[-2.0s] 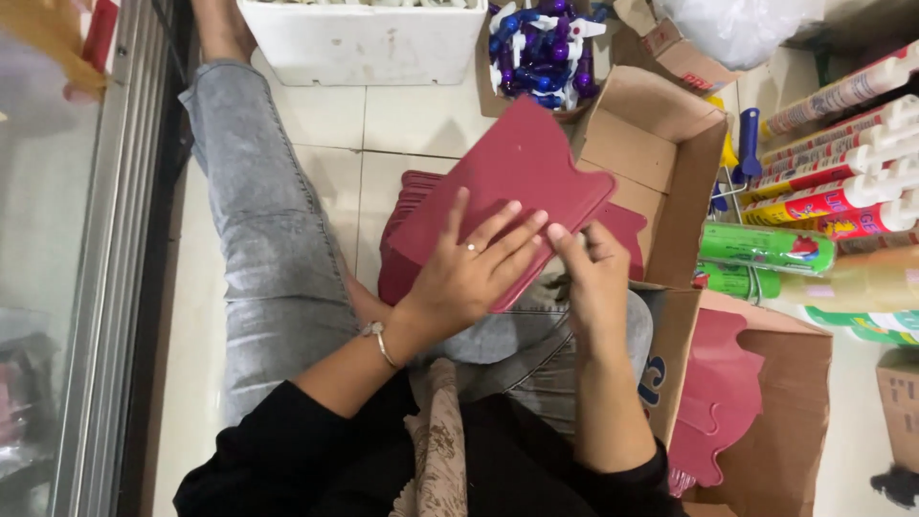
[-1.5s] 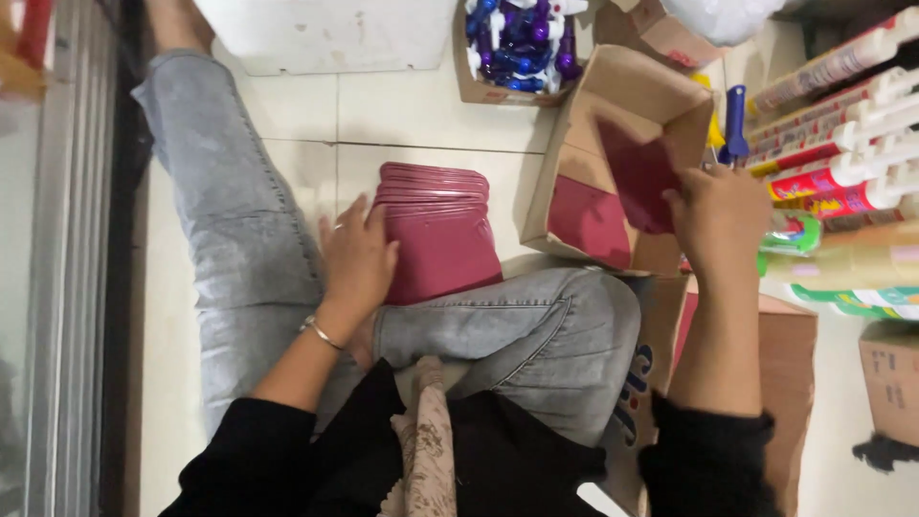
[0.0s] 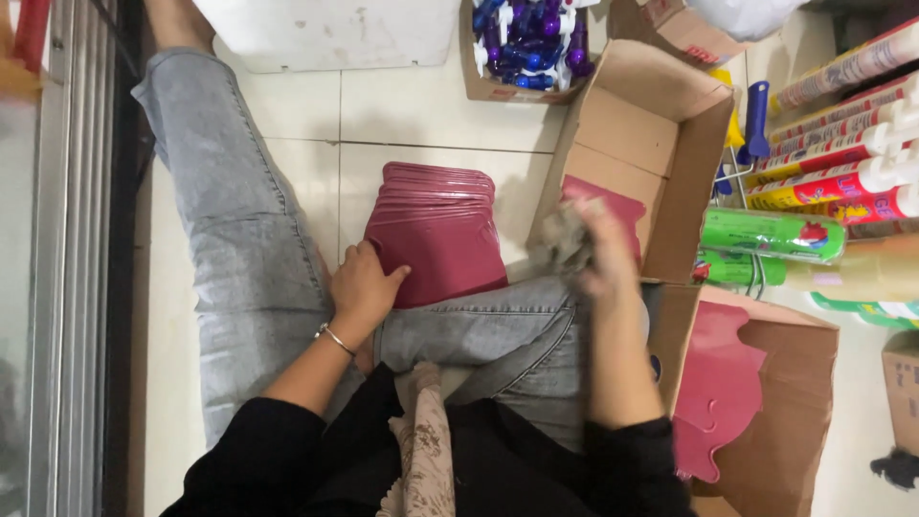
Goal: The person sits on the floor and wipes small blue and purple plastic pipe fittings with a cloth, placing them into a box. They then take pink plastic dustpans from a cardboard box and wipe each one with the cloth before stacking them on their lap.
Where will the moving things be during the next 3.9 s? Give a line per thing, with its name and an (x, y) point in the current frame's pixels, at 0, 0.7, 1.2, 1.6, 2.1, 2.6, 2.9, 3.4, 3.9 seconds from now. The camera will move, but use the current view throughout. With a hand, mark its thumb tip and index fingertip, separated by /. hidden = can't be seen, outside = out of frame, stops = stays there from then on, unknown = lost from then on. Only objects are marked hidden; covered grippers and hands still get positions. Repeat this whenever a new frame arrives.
grey-beige wiping cloth: (566, 241) (527, 253) (531, 239) (497, 201) (505, 194) (459, 242) (497, 212) (574, 213) (558, 299)
flat pink plastic dustpan: (439, 261) (438, 253) (439, 241) (454, 236) (472, 269) (478, 235) (463, 222) (455, 224) (456, 246)
left hand: (405, 270)/(374, 255) (391, 248)/(377, 244) (411, 235)/(393, 212) (416, 236)/(421, 228) (427, 273)/(460, 275) (398, 221)/(442, 216) (390, 213)/(433, 201) (369, 214)/(413, 195) (370, 209)/(424, 239)
right hand: (580, 201)/(570, 194) (545, 217)/(534, 207) (541, 232)/(558, 189) (474, 231)/(476, 178) (509, 216)/(516, 153) (433, 282)/(421, 244) (487, 242)/(498, 195) (583, 243)/(573, 210) (514, 282)/(535, 283)

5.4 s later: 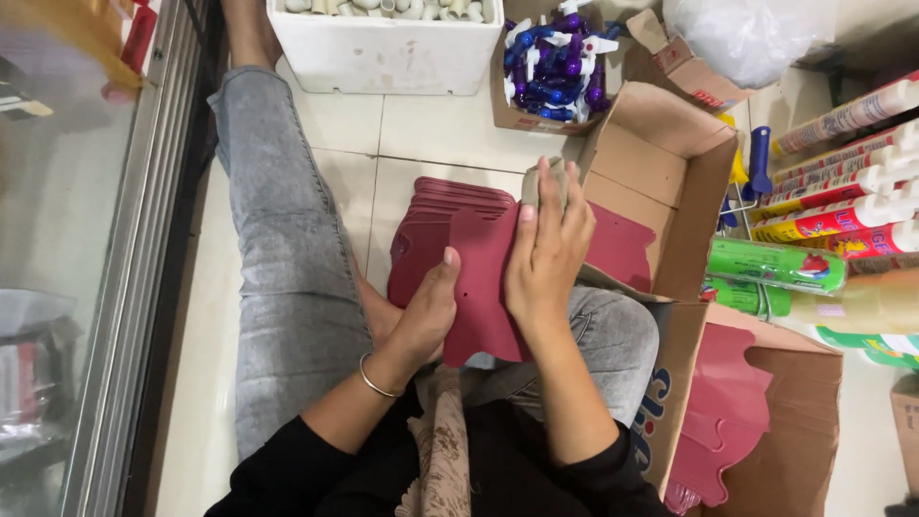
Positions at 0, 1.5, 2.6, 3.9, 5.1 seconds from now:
grey-beige wiping cloth: (543, 187) (628, 247) (730, 263) (669, 241) (462, 248)
flat pink plastic dustpan: (491, 280) (471, 167) (673, 176) (606, 252) (618, 250)
flat pink plastic dustpan: (419, 261) (419, 261) (419, 261) (419, 261) (515, 248)
left hand: (449, 247)/(503, 254) (373, 174)/(406, 169) (461, 246)/(451, 223) (416, 252)/(398, 231) (458, 208)/(494, 214)
right hand: (527, 208)/(542, 159) (629, 254)/(626, 230) (720, 254)/(728, 240) (618, 240)/(614, 216) (444, 273)/(452, 217)

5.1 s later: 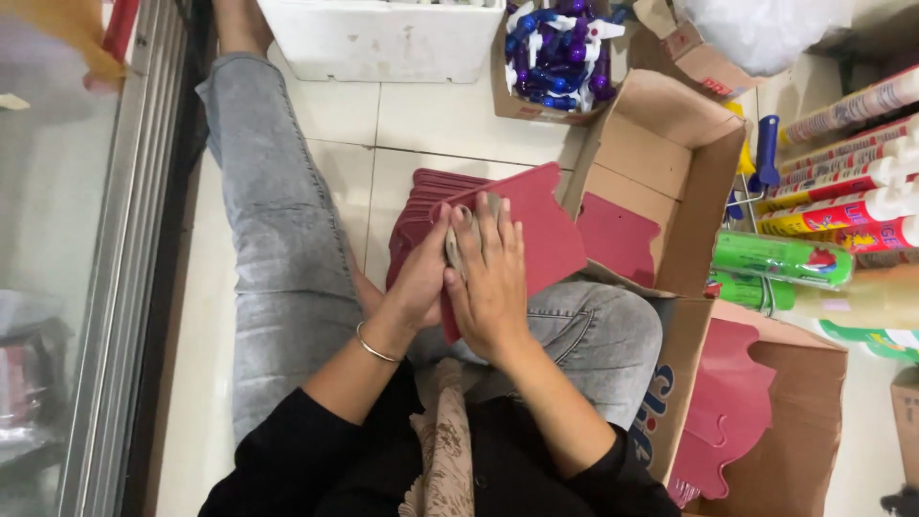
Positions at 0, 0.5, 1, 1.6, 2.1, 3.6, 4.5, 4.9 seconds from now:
grey-beige wiping cloth: (462, 241) (469, 212) (500, 203) (539, 201) (559, 207) (539, 267) (522, 192) (489, 226)
flat pink plastic dustpan: (517, 241) (531, 253) (529, 248) (496, 224) (477, 218) (478, 235) (495, 260) (530, 234)
left hand: (458, 200)/(495, 205) (428, 206)/(480, 208) (440, 208)/(502, 210) (404, 173)/(490, 170) (369, 164)/(444, 164) (424, 192)/(458, 195) (446, 221)/(503, 233) (428, 194)/(495, 192)
right hand: (444, 267)/(452, 209) (440, 248)/(441, 194) (472, 220)/(503, 164) (527, 226)/(536, 180) (553, 227)/(550, 189) (489, 293)/(488, 251) (508, 210)/(524, 157) (434, 250)/(435, 202)

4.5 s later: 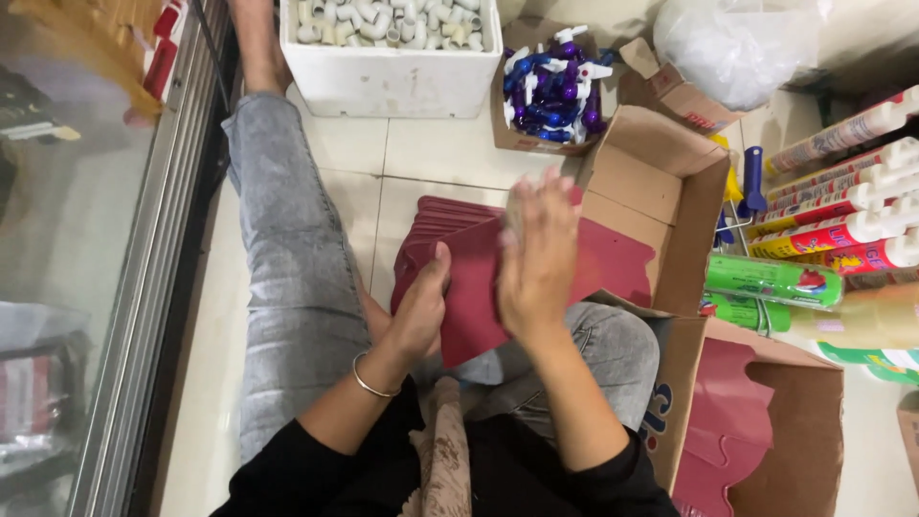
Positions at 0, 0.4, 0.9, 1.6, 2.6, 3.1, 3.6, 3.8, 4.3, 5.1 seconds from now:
grey-beige wiping cloth: (520, 213) (489, 244) (550, 215) (589, 231) hidden hidden hidden (669, 256) (607, 246) (541, 274)
flat pink plastic dustpan: (495, 276) (529, 250) (493, 244) (476, 249) (681, 201) (620, 261) (611, 260) stops
flat pink plastic dustpan: hidden hidden hidden (493, 272) (493, 272) (493, 272) (493, 272) (493, 272) (493, 272) (461, 279)
left hand: (450, 239)/(502, 252) (433, 214)/(495, 214) (412, 205)/(473, 217) (386, 210)/(439, 210) (387, 276)/(360, 233) (332, 267)/(304, 242) (332, 262)/(303, 241) (333, 262)/(303, 243) (410, 278)/(383, 246) (436, 294)/(418, 291)
right hand: (507, 229)/(521, 182) (439, 267)/(439, 222) (540, 232)/(555, 189) (590, 234)/(592, 216) (710, 222)/(717, 209) (644, 239)/(647, 238) (618, 254)/(615, 235) (617, 254)/(612, 238) (631, 200)/(609, 195) (554, 252)/(552, 238)

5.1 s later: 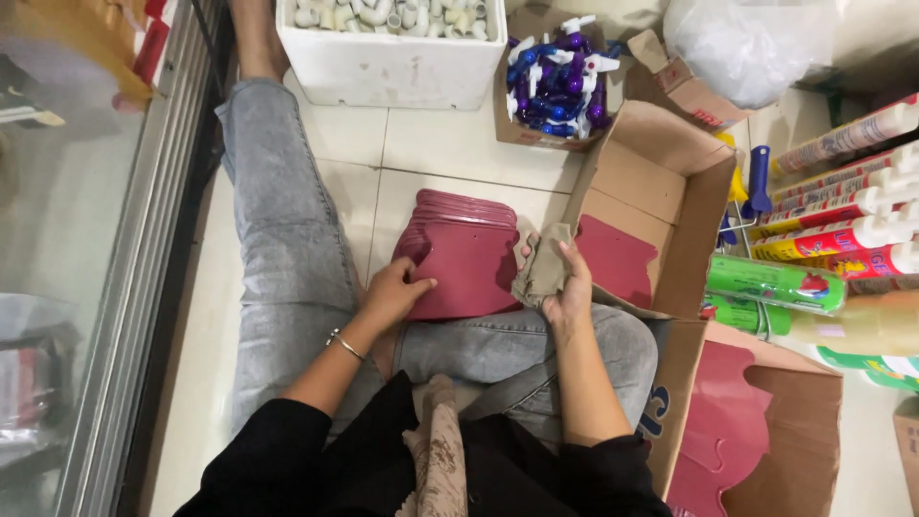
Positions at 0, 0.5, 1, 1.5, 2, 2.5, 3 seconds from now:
grey-beige wiping cloth: (543, 266) (466, 250) (471, 235) (455, 215) (510, 199) (458, 204) (483, 206)
flat pink plastic dustpan: (462, 269) (501, 248) (500, 247) (511, 256) (508, 258) (521, 256) (512, 253)
left hand: (436, 283)/(417, 279) (452, 281)/(460, 233) (470, 297)/(480, 222) (477, 311)/(484, 224) (453, 313)/(459, 267) (480, 310)/(483, 225) (483, 317)/(489, 255)
right hand: (557, 244)/(555, 230) (455, 271)/(455, 233) (461, 259)/(461, 216) (449, 248)/(444, 198) (498, 224)/(505, 171) (454, 240)/(448, 190) (478, 228)/(465, 192)

